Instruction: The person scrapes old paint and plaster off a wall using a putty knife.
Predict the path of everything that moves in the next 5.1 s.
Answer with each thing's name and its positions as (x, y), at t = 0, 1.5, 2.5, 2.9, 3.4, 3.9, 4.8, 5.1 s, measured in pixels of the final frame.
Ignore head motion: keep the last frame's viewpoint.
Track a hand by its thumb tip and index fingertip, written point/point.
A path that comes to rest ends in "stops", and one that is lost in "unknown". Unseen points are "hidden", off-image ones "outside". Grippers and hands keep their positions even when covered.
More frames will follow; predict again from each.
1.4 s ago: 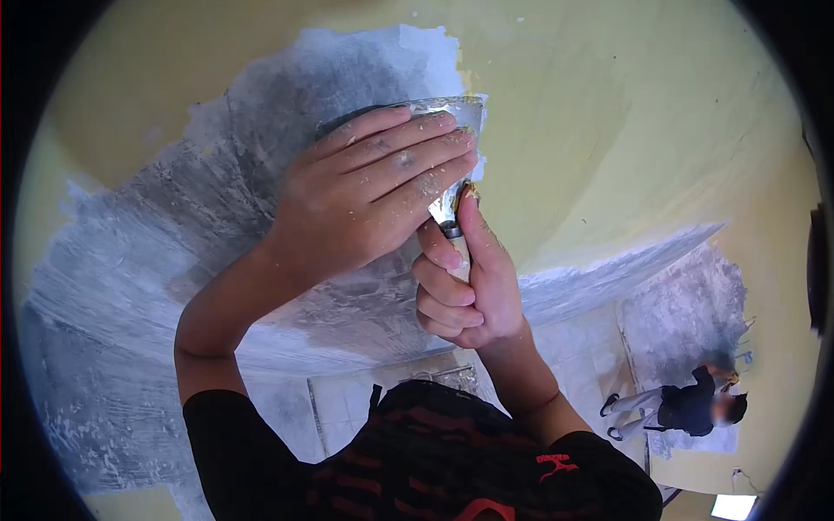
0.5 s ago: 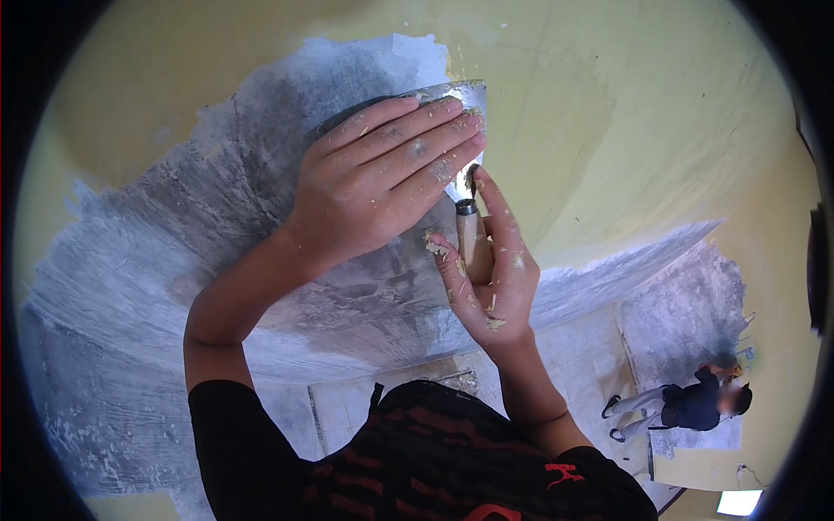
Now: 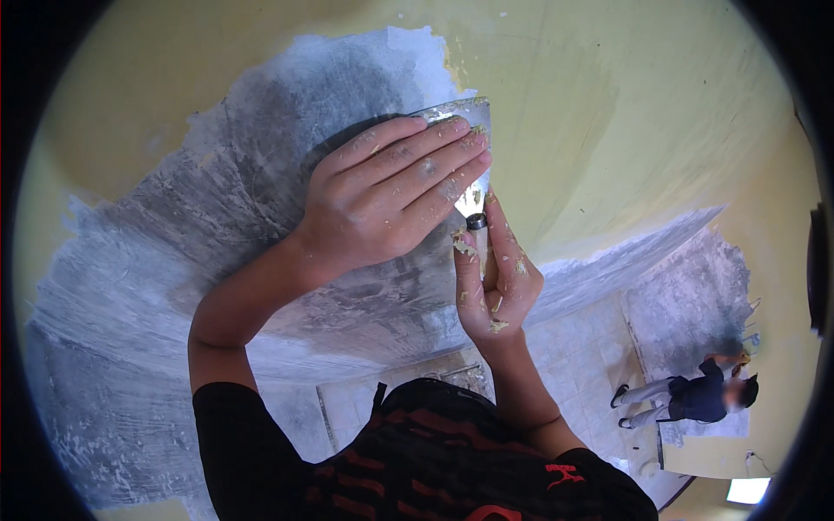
putty knife with wooden handle: (472, 198) (463, 192) (456, 195) (457, 197) (442, 182) (446, 198) (445, 198) (447, 181)
left hand: (439, 180)/(477, 159) (445, 178)/(475, 154) (434, 173)/(462, 153) (429, 174)/(460, 155) (411, 150)/(452, 132) (415, 172)/(453, 151) (418, 175)/(460, 146) (425, 163)/(455, 141)
right hand: (460, 238)/(494, 191) (472, 214)/(449, 239) (465, 206)/(435, 243) (465, 209)/(445, 252) (459, 183)/(432, 232) (462, 200)/(435, 247) (470, 195)/(433, 250) (468, 181)/(436, 234)

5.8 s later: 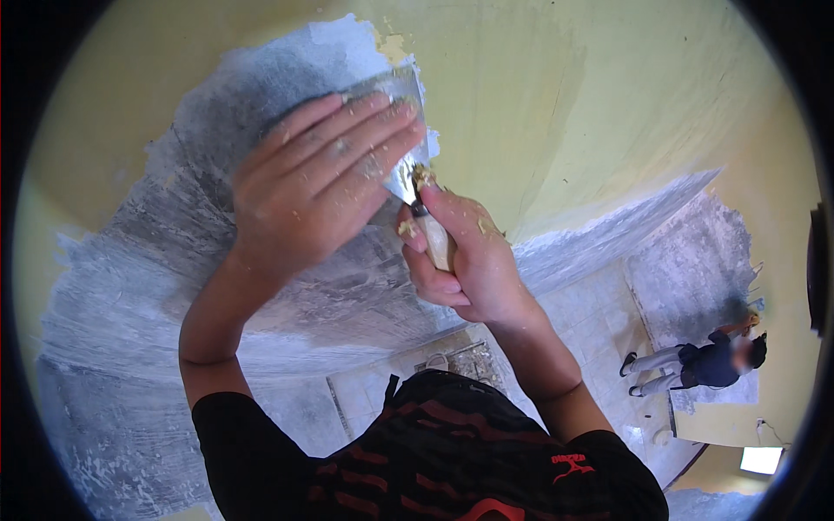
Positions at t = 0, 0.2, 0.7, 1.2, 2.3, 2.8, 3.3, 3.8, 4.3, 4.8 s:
putty knife with wooden handle: (405, 181) (406, 154) (400, 194) (394, 177) (385, 185) (378, 165) (384, 174) (377, 148) (411, 209) (462, 284)
left hand: (371, 164)/(413, 129) (385, 131)/(405, 104) (361, 171)/(406, 139) (365, 152)/(401, 126) (345, 159)/(394, 124) (334, 138)/(386, 97) (356, 157)/(389, 115) (342, 131)/(391, 82) (396, 197)/(416, 173) (450, 314)/(447, 292)
right hand: (434, 174)/(410, 237) (438, 146)/(417, 215) (429, 187)/(409, 256) (423, 164)/(400, 235) (415, 169)/(396, 242) (413, 158)/(393, 240) (414, 150)/(395, 234) (417, 132)/(395, 215) (429, 197)/(414, 253) (467, 298)/(466, 312)

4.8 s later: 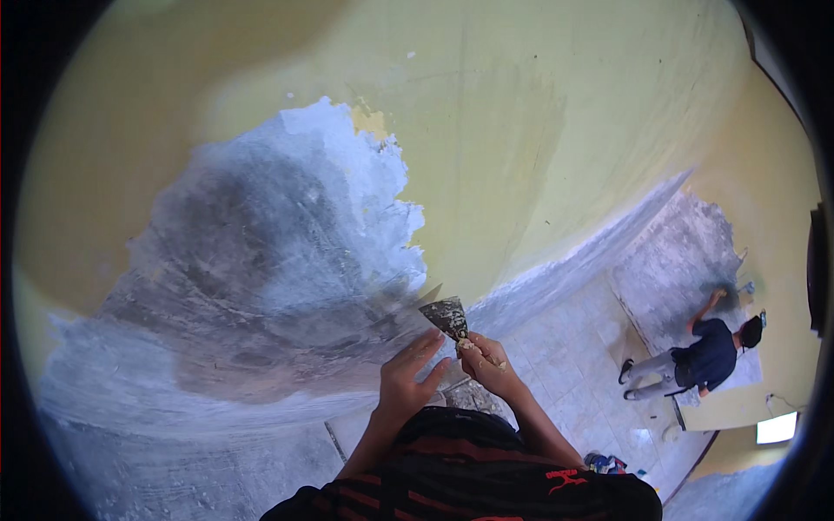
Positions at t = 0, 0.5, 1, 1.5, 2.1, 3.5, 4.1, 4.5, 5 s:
putty knife with wooden handle: (455, 330) (480, 330) (514, 326) (508, 330) (508, 313) (598, 125) (597, 124) (595, 122) (577, 126)
left hand: (447, 361)/(442, 341) (452, 337)/(459, 331) (442, 339)/(445, 330) (468, 352)/(473, 332) (497, 348)/(495, 313) (606, 203)/(577, 111) (614, 205)/(573, 110) (614, 211)/(572, 109) (605, 216)/(564, 107)
right hand: (462, 343)/(462, 355) (485, 340)/(481, 357) (515, 339)/(510, 352) (510, 341)/(507, 352) (518, 324)/(517, 325) (630, 139)/(625, 114) (627, 130)/(621, 106) (616, 124)/(607, 113) (600, 133)/(592, 126)

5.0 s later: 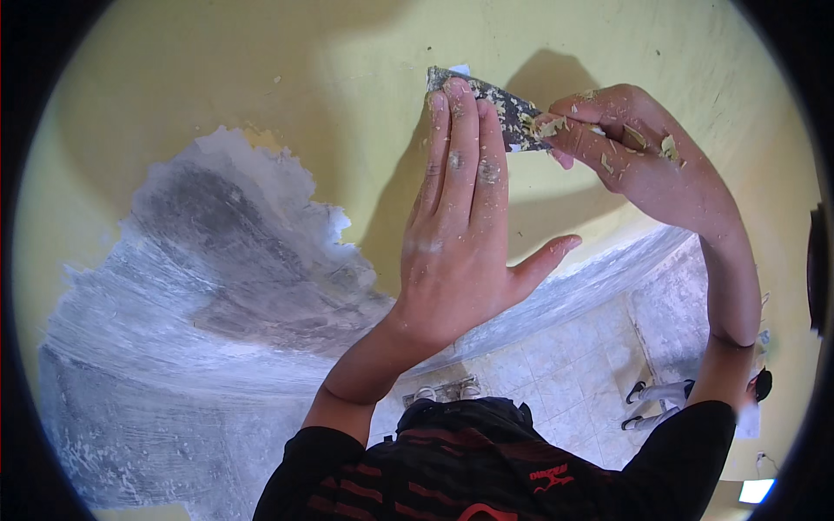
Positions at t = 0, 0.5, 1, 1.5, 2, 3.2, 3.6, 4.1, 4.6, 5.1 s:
putty knife with wooden handle: (524, 126) (539, 131) (539, 129) (541, 125) (514, 123) (481, 126) (385, 136) (386, 130) (388, 132) (400, 127)
left hand: (560, 236)/(490, 104) (557, 246)/(499, 108) (561, 242)/(500, 113) (556, 245)/(496, 113) (532, 246)/(462, 111) (503, 249)/(425, 112) (450, 249)/(327, 124) (459, 244)/(332, 118) (451, 247)/(336, 124) (457, 245)/(340, 120)
right hand: (556, 136)/(553, 128) (573, 136)/(563, 126) (569, 139)/(561, 120) (577, 130)/(564, 109) (555, 137)/(537, 119) (522, 133)/(502, 118) (434, 140)/(425, 133) (433, 124)/(411, 115) (416, 128)/(450, 137) (448, 144)/(470, 146)

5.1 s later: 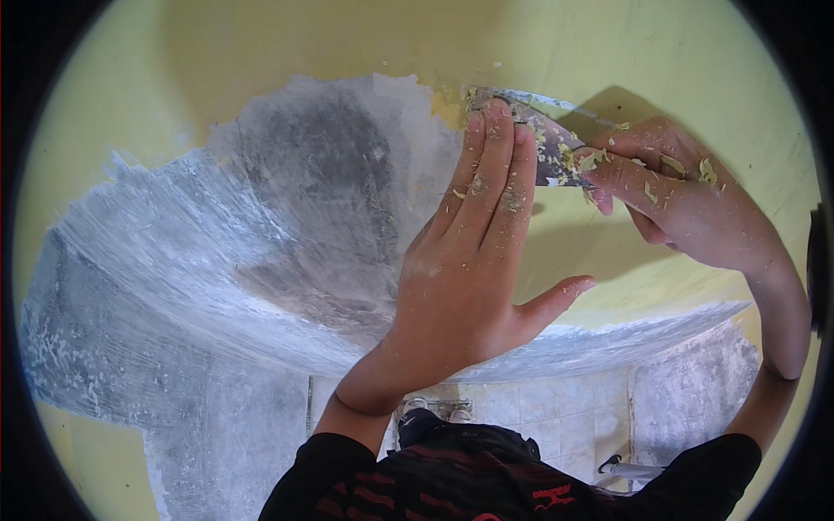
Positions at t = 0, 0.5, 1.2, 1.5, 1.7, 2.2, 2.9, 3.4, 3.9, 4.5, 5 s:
putty knife with wooden handle: (564, 159) (561, 155) (551, 156) (546, 158) (562, 159) (566, 177) (560, 181) (557, 176) (527, 169) (553, 173) (549, 177)
left hand: (569, 278)/(533, 132) (565, 281)/(518, 130) (555, 278)/(500, 131) (559, 278)/(504, 131) (572, 284)/(523, 134) (577, 292)/(536, 150) (573, 308)/(528, 145) (584, 294)/(531, 144) (562, 294)/(494, 132) unknown
right hand: (598, 191)/(608, 198) (592, 164)/(589, 169) (577, 169)/(600, 199) (572, 170)/(585, 194) (585, 179)/(594, 192) (594, 204)/(594, 206) (590, 196)/(585, 194) (584, 197)/(582, 211) (556, 201)/(573, 213) (633, 237)/(577, 194) (617, 250)/(582, 201)

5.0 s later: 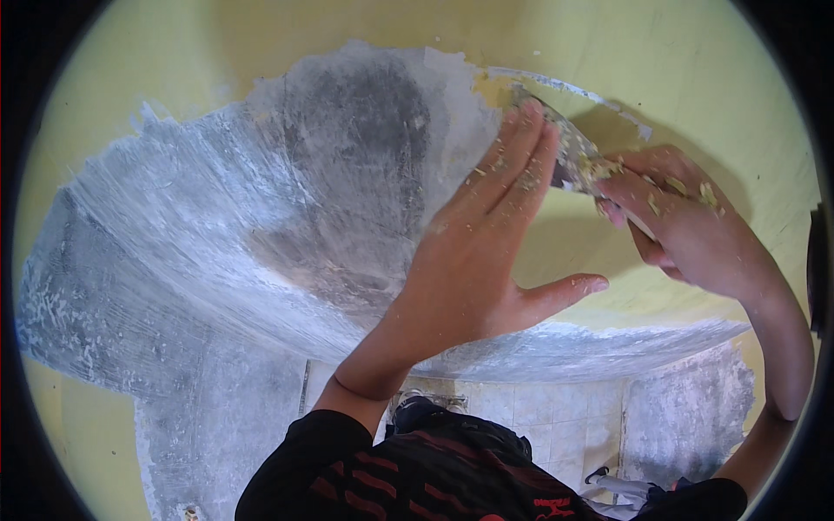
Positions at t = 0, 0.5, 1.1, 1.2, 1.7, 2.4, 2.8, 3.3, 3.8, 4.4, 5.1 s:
putty knife with wooden handle: (580, 165) (565, 159) (573, 149) (576, 155) (584, 160) (543, 141) (577, 157) (530, 148) (570, 172) (587, 181) (537, 305)
right hand: (637, 239)/(608, 191) (599, 208)/(588, 193) (620, 194)/(601, 173) (630, 199)/(606, 171) (623, 204)/(606, 184) (633, 192)/(590, 166) (635, 188)/(600, 167) (589, 191)/(568, 174) (603, 202)/(584, 185) (617, 229)/(601, 178) (527, 320)/(521, 329)

